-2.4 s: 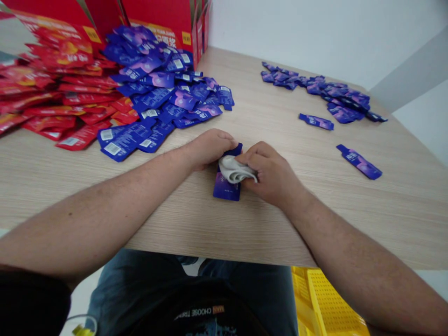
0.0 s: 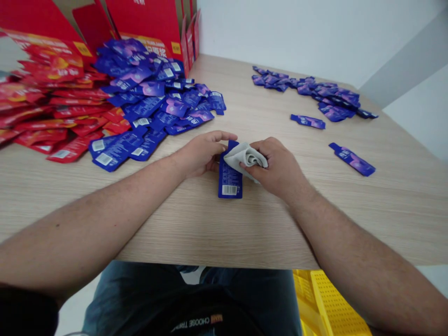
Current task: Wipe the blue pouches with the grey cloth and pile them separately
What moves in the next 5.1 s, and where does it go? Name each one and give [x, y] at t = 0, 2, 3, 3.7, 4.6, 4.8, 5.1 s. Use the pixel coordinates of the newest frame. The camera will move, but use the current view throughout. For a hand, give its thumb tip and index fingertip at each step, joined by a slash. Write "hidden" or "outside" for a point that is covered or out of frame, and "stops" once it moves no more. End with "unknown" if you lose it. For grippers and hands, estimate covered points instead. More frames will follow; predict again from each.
grey cloth: [246, 159] [259, 152] [258, 154] [258, 154] [329, 126] [347, 143] [335, 152]
right hand: [243, 164]/[242, 157] [255, 151]/[256, 149] [253, 152]/[255, 149] [253, 152]/[254, 150] [329, 122]/[330, 126] [347, 137]/[355, 144] [334, 146]/[340, 152]

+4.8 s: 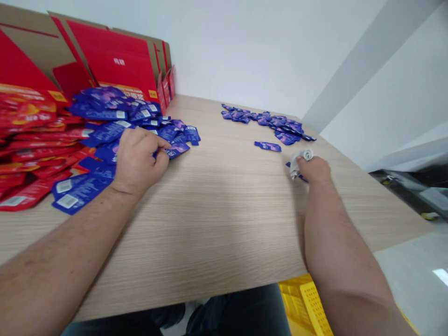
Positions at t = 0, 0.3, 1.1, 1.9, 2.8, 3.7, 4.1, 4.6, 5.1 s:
grey cloth: [299, 162] [293, 169] [224, 188] [223, 176] [209, 189] [206, 192] [207, 189] [205, 209] [201, 220]
blue pouch: [301, 175] [300, 179] [200, 173] [191, 208] [197, 208] [186, 211] [195, 208] [195, 196] [192, 196]
left hand: [165, 153]/[168, 150] [166, 153]/[172, 152] [205, 174]/[204, 178] [204, 175]/[199, 185] [203, 176]/[199, 184] [204, 175]/[201, 183] [204, 174]/[200, 181] [202, 172]/[199, 178] [201, 171]/[199, 178]
right hand: [297, 158]/[304, 163] [291, 165]/[297, 169] [217, 187]/[222, 183] [216, 181]/[217, 174] [215, 192]/[203, 186] [213, 196]/[200, 189] [212, 194]/[202, 187] [212, 209]/[200, 205] [208, 220]/[194, 217]

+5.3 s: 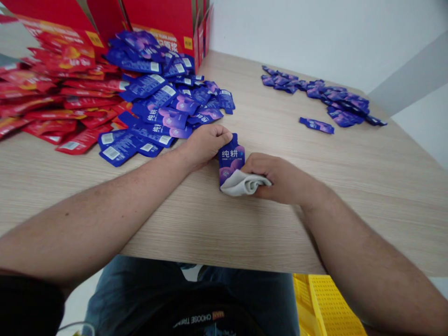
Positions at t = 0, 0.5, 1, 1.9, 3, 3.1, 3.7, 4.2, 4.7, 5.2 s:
grey cloth: [243, 184] [267, 150] [242, 176] [264, 162] [271, 151] [271, 151] [270, 151] [270, 150] [246, 156] [234, 160]
blue pouch: [231, 162] [237, 173] [228, 174] [229, 168] [154, 92] [156, 91] hidden hidden hidden hidden
left hand: [232, 139]/[232, 143] [225, 154]/[231, 146] [225, 155]/[231, 146] [223, 142]/[225, 137] [153, 102]/[135, 83] [155, 102]/[143, 85] [146, 94]/[141, 79] [211, 130]/[216, 124] [238, 157]/[242, 133] [233, 145]/[234, 144]
right hand: [246, 192]/[238, 186] [255, 156]/[259, 148] [245, 183]/[238, 177] [253, 170]/[255, 162] [263, 150]/[265, 149] [263, 150]/[265, 149] [263, 151]/[264, 148] [264, 150]/[264, 148] [244, 158]/[243, 154] [247, 152]/[245, 142]

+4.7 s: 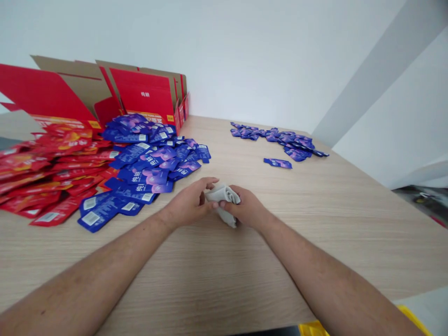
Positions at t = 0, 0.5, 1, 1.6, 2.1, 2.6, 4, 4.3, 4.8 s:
grey cloth: [223, 201] [213, 205] [205, 211] stops
bunch of blue pouches: [283, 139] [283, 139] [283, 139] [283, 139] [283, 139] [261, 138] [267, 164] [269, 169] [289, 181]
left hand: [215, 203]/[217, 182] [210, 193]/[212, 190] [226, 177]/[234, 167] [229, 148]/[229, 142] [233, 131]/[230, 125] [245, 130]/[240, 124] [258, 138]/[257, 139] [265, 150]/[264, 146] [273, 169]/[272, 164]
right hand: [220, 204]/[220, 199] [223, 197]/[221, 188] [235, 196]/[231, 189] [262, 149]/[259, 149] [262, 128]/[261, 125] unknown

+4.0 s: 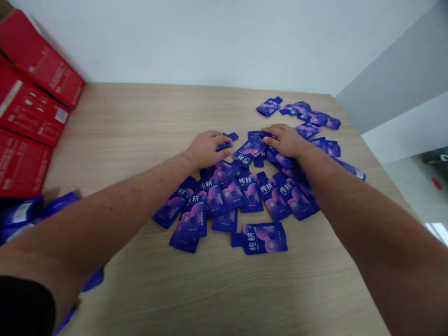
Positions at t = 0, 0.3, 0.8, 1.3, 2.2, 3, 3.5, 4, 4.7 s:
bunch of blue pouches: [252, 182] [251, 206] [278, 267] [286, 249] [287, 251] [274, 269] [263, 263] [283, 277] outside
blue pouch: [173, 204] [173, 204] [173, 204] [173, 204] [173, 204] [173, 204] [186, 212] hidden hidden
blue pouch: [270, 106] [270, 106] [270, 106] [270, 106] [270, 106] [278, 174] [283, 175] hidden hidden
left hand: [232, 152]/[232, 144] [243, 193]/[242, 172] [248, 273]/[250, 237] [243, 277]/[249, 239] [244, 274]/[251, 238] [242, 271]/[248, 240] [207, 219]/[198, 194] [265, 271]/[262, 232] outside/[254, 323]
right hand: [263, 139]/[261, 130] [256, 172]/[252, 158] [283, 191]/[279, 170] unknown

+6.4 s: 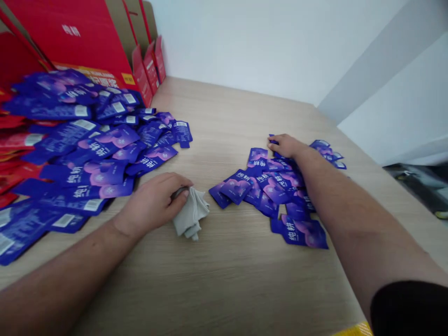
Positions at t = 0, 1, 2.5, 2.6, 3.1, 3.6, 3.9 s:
bunch of blue pouches: hidden [290, 179] [307, 189] stops
left hand: [187, 191]/[191, 187] [187, 191]/[193, 187] [187, 194]/[192, 185] [184, 197]/[189, 185] [179, 199]/[188, 185] [172, 203]/[187, 179] [187, 203]/[183, 177]

